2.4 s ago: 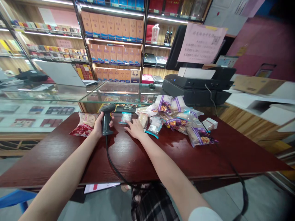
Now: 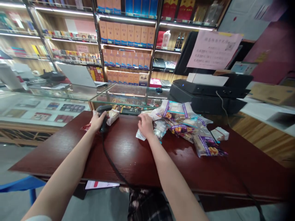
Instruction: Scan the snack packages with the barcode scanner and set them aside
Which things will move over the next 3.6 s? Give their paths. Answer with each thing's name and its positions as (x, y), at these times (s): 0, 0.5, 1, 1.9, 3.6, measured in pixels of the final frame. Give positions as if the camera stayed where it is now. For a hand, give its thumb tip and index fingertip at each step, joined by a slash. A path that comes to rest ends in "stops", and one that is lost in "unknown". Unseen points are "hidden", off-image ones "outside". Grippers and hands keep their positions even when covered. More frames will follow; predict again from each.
black barcode scanner: (103, 118) (109, 117) (107, 115) (114, 120) (107, 121)
red and clear snack bag: (89, 124) (120, 121) stops
whitish clear snack packet: (112, 117) (130, 124) (137, 116) (133, 114) (138, 121)
left hand: (107, 113)/(107, 116) (107, 110)/(114, 112) (104, 109)/(111, 111) (115, 113)/(120, 117) (111, 115)/(109, 119)
right hand: (141, 121)/(138, 117) (134, 129)/(133, 121) (141, 116)/(140, 118) (135, 124)/(138, 116) (135, 126)/(132, 118)

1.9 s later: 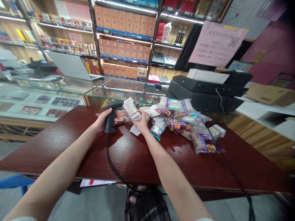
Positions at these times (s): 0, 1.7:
black barcode scanner: (111, 115) (104, 116)
whitish clear snack packet: (132, 109) (137, 117)
left hand: (112, 108)/(117, 113) (108, 110)/(106, 114)
right hand: (133, 120)/(136, 111) (133, 122)/(130, 114)

